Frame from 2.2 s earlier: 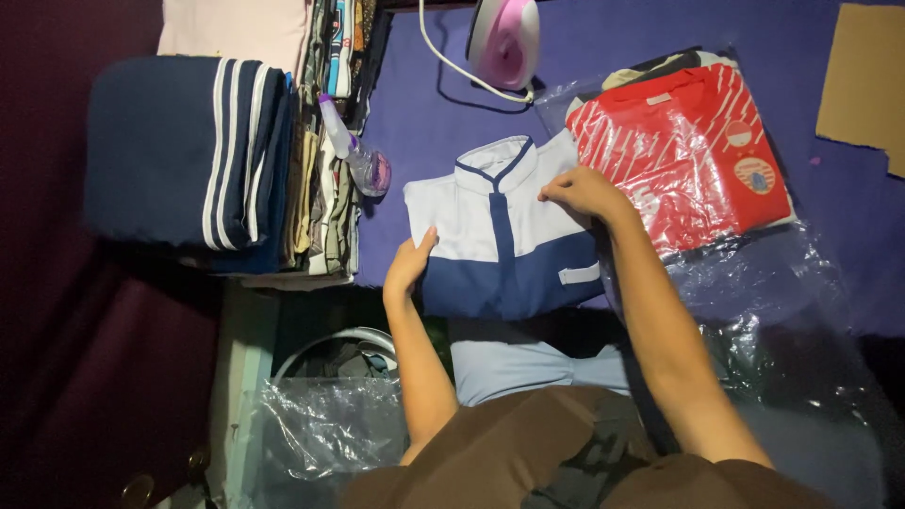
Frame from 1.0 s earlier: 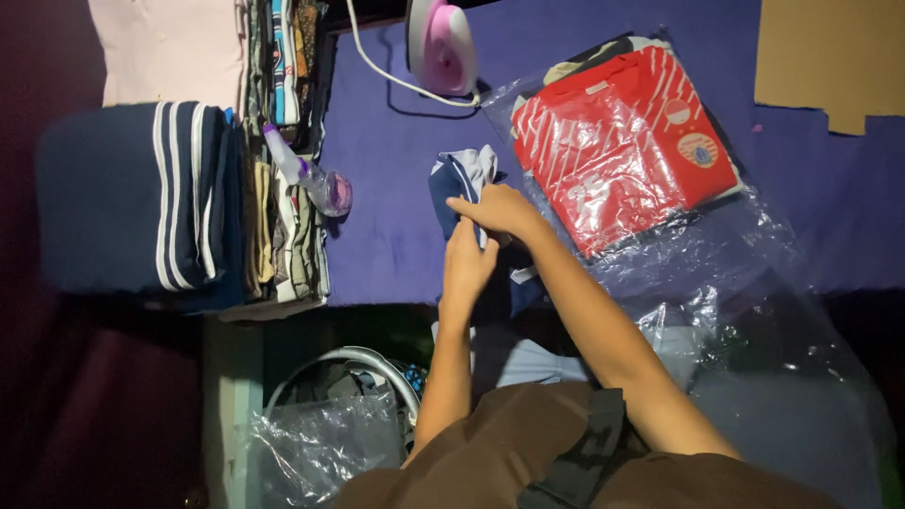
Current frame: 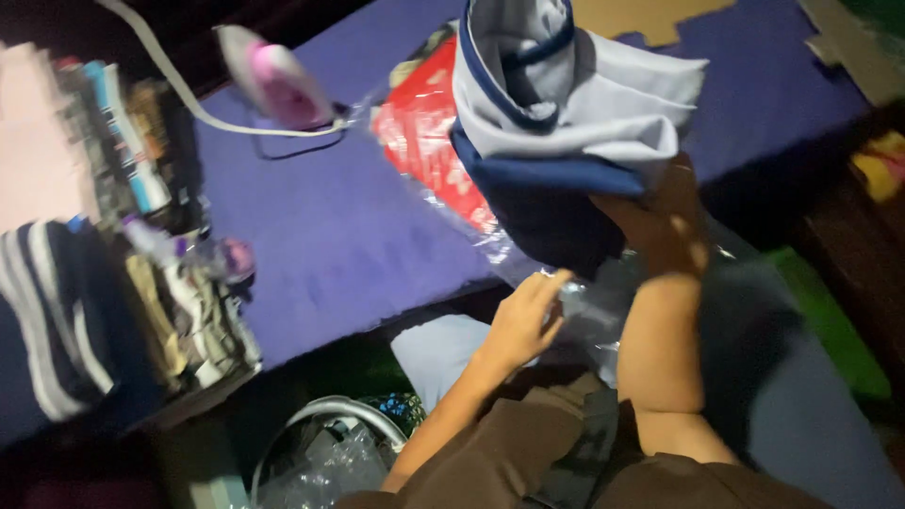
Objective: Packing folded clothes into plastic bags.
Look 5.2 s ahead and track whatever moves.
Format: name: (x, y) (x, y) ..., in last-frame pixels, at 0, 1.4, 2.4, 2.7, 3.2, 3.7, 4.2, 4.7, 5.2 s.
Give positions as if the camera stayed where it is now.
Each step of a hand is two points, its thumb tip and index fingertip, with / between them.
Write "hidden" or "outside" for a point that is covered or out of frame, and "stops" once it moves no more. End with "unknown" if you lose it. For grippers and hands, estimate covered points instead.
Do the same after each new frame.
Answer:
navy and white folded shirt: (559, 148) (776, 367) (618, 217) (594, 206) (558, 167) (550, 148) (558, 130) (576, 130) (569, 135)
clear plastic bag with folded clothes: (502, 247) (580, 195) (579, 206) (587, 199) (580, 194) (581, 198) (595, 198) (613, 209) (615, 222)
left hand: (562, 313)/(568, 272) (767, 270)/(770, 259) (772, 380)/(829, 352) (768, 400)/(810, 385) (769, 416)/(799, 410) (735, 430)/(756, 423) (713, 429)/(759, 401) (570, 264)/(563, 253) (532, 251)/(516, 235)
right hand: (599, 190)/(635, 169) (779, 368)/(786, 363) (647, 217)/(635, 195) (623, 171)/(608, 152) (580, 118)/(569, 103) (566, 90)/(555, 83) (567, 60)/(555, 65) (587, 67)/(573, 64) (575, 104)/(591, 86)

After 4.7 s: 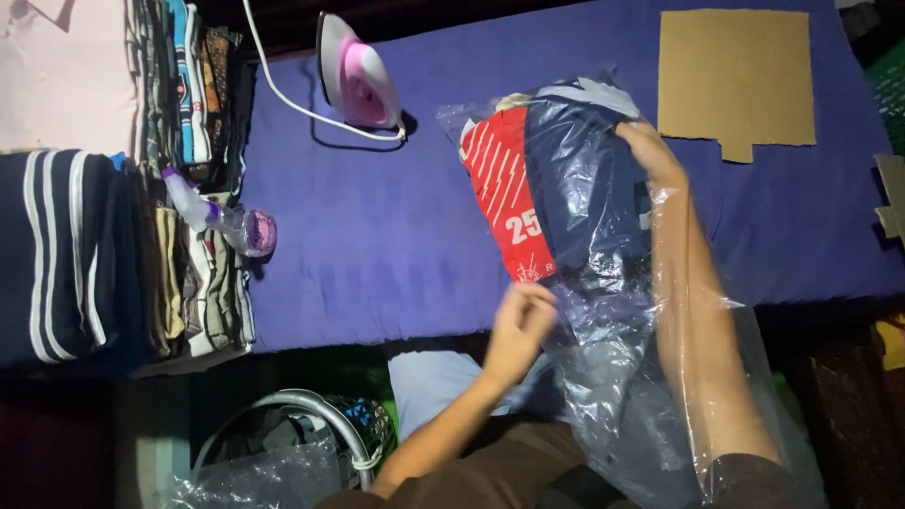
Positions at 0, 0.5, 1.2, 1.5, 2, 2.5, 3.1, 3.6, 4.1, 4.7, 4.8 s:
navy and white folded shirt: (587, 181) (579, 185) (573, 178) (570, 178) (564, 177) (557, 165) (531, 156) (546, 159) (549, 161) (580, 173) (579, 175)
clear plastic bag with folded clothes: (608, 276) (606, 281) (608, 278) (606, 278) (605, 277) (596, 269) (580, 265) (588, 267) (595, 268) (622, 274) (622, 277)
left hand: (555, 320)/(551, 308) (519, 292)/(506, 271) (531, 305)/(512, 280) (534, 310)/(516, 281) (521, 304)/(508, 271) (506, 292)/(499, 269) (504, 306)/(512, 321) (497, 304)/(505, 321) (517, 311)/(522, 326) (552, 328)/(546, 343) (553, 331)/(546, 344)
right hand: (612, 124)/(598, 117) (592, 157)/(611, 142) (523, 174)/(526, 151) (501, 191)/(507, 165) (473, 197)/(470, 173) (506, 197)/(505, 173) (600, 212)/(609, 206) (647, 192)/(658, 176) (632, 214)/(662, 182) (512, 224)/(509, 194) (502, 225)/(498, 192)

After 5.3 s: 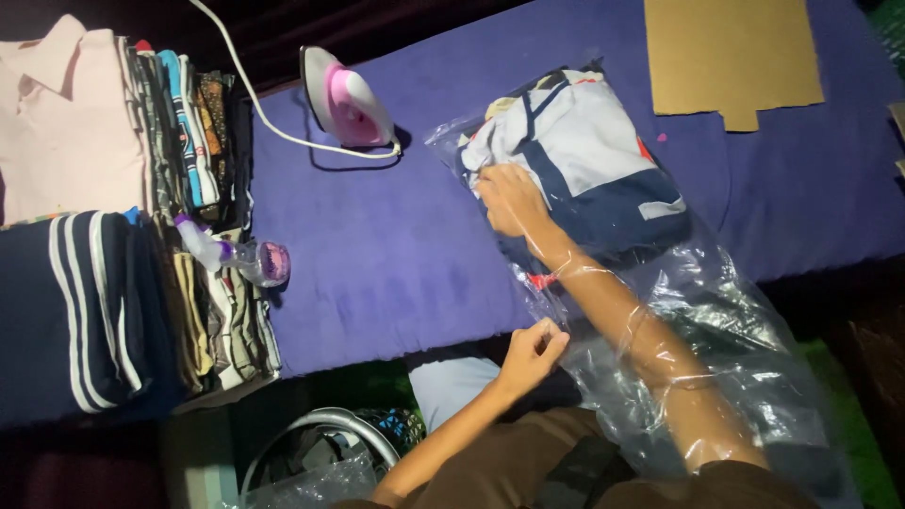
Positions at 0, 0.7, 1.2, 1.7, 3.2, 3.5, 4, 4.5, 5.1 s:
navy and white folded shirt: (577, 170) (572, 179) (568, 173) (568, 168) (549, 164) (543, 157) (550, 162) (557, 165) (541, 178)
clear plastic bag with folded clothes: (629, 269) (622, 271) (618, 267) (625, 268) (600, 262) (583, 251) (574, 253) (579, 254) (567, 265)
left hand: (565, 337)/(557, 349) (567, 349)/(556, 356) (555, 339)/(550, 352) (554, 330)/(555, 343) (530, 318)/(539, 352) (502, 311)/(511, 335) (489, 314)/(493, 341) (497, 320)/(495, 344) (485, 271)/(472, 264)
right hand: (485, 204)/(474, 187) (469, 198)/(462, 165) (467, 205)/(458, 165) (520, 255)/(516, 215) (650, 198)/(665, 172) (646, 201)/(663, 184) (656, 214)/(668, 210) (667, 222)/(684, 206) (642, 232)/(645, 238)

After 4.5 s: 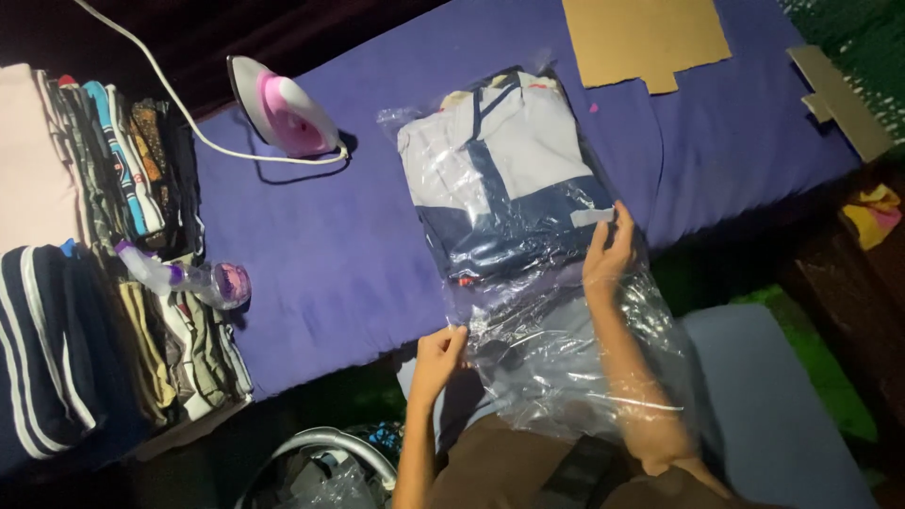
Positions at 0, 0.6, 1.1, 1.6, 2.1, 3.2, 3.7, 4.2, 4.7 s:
left hand: (460, 327)/(461, 351) (446, 282)/(434, 277) (471, 289)/(428, 268) (470, 292)/(418, 263) (468, 294)/(416, 264) (463, 282)/(429, 257) (469, 280)/(430, 255) (473, 284)/(434, 258) (477, 289)/(433, 261)
right hand: (605, 221)/(618, 204) (587, 232)/(592, 238) (580, 230)/(580, 218) (577, 238)/(550, 223) (589, 231)/(583, 218) (580, 248)/(627, 216) (576, 243)/(583, 215) (545, 205)/(559, 165) (534, 185)/(538, 155)

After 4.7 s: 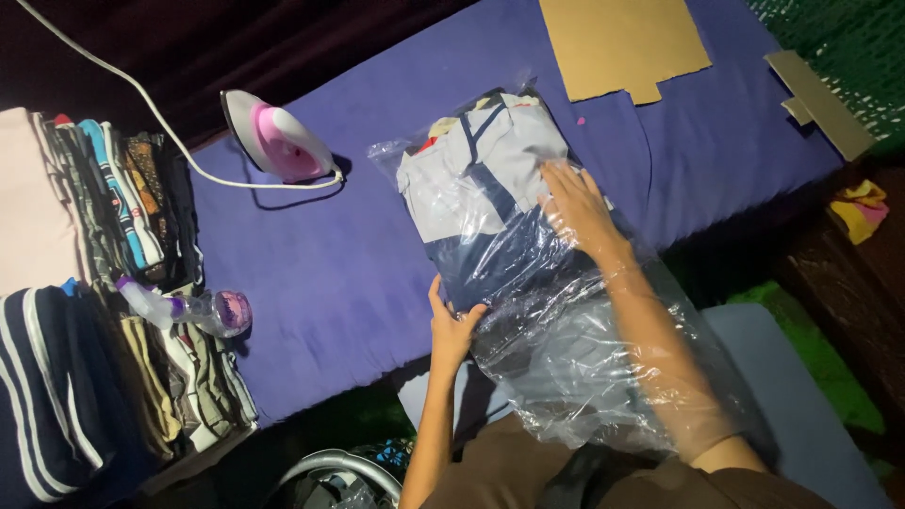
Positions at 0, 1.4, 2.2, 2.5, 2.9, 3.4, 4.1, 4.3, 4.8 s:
navy and white folded shirt: (505, 202) (499, 222) (519, 252) (516, 259) (521, 279) (521, 276) (527, 283) (531, 281) (542, 285)
clear plastic bag with folded clothes: (552, 276) (529, 284) (540, 300) (541, 300) (553, 317) (558, 314) (564, 323) (583, 326) (594, 324)
left hand: (484, 303)/(439, 275) (435, 284)/(425, 283) (523, 137)/(506, 121) (524, 153)/(497, 143) (510, 152)/(495, 151) (509, 160)/(506, 143) (505, 152)/(496, 135) (542, 161)/(561, 150) (573, 172)/(566, 161)
right hand: (540, 197)/(544, 167) (587, 274)/(610, 241) (574, 287)/(582, 246) (572, 291)/(589, 241) (567, 277)/(571, 238) (538, 254)/(554, 208) (588, 277)/(596, 237) (621, 286)/(631, 251) (628, 282)/(638, 253)

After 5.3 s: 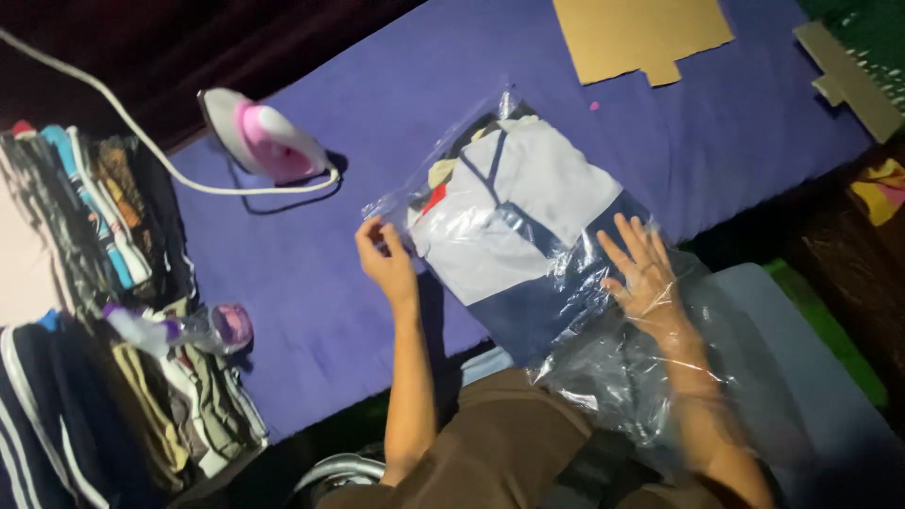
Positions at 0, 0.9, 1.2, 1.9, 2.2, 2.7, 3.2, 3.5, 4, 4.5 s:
left hand: (391, 223)/(380, 215) (398, 224)/(400, 227) (397, 224)/(399, 226) (398, 225)/(398, 227) (398, 226)/(398, 227) (393, 224)/(394, 229) (394, 224)/(395, 230) (393, 225)/(395, 230) (382, 224)/(384, 227) (388, 222)/(390, 233)
right hand: (601, 274)/(606, 229) (487, 254)/(476, 207) (466, 251)/(455, 216) (457, 257)/(447, 219) (450, 239)/(447, 204) (458, 279)/(434, 246) (449, 280)/(424, 248) (441, 276)/(420, 248) (433, 276)/(410, 247) (495, 317)/(483, 276)

